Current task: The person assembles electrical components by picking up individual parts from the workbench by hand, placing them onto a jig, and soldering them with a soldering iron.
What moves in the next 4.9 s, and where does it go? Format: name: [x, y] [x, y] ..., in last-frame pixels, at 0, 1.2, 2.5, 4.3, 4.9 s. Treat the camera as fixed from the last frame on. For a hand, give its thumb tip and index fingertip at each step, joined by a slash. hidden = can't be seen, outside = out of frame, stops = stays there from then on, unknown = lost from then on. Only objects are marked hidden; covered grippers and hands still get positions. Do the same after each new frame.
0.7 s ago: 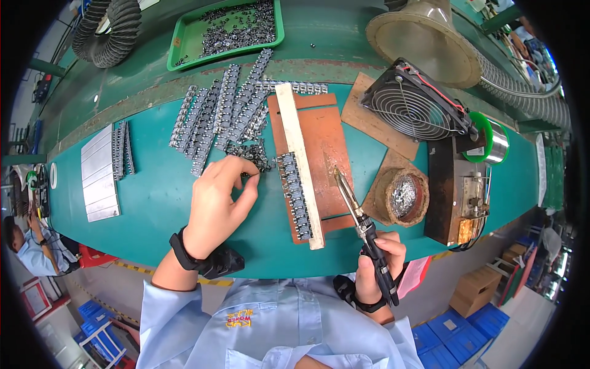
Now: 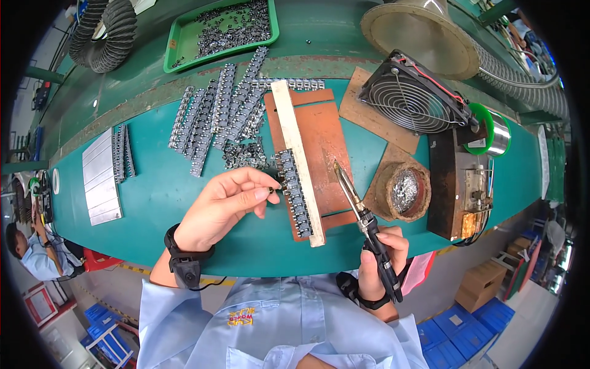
black-handled soldering iron: [369, 229] [368, 231] [368, 231] [345, 254] [345, 254]
small black electrical component: [273, 190] [285, 201] stops
left hand: [264, 192]/[275, 186] [279, 199]/[279, 198] [281, 203]/[282, 209] stops
right hand: [358, 253]/[379, 236] [356, 256]/[381, 238] [356, 264]/[378, 239] [339, 281]/[359, 259] [340, 282]/[359, 259]

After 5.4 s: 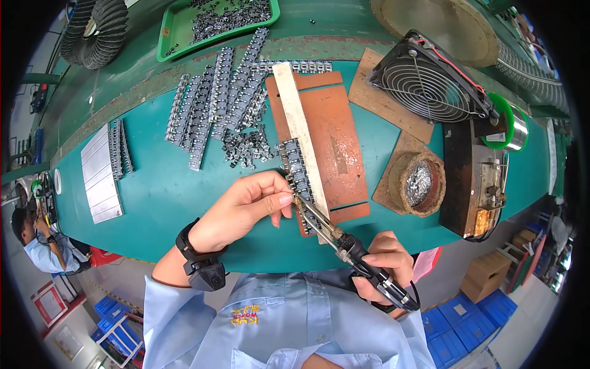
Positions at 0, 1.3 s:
black-handled soldering iron: [353, 250] [427, 244]
right hand: [347, 279]/[367, 257] [402, 258]/[425, 255]

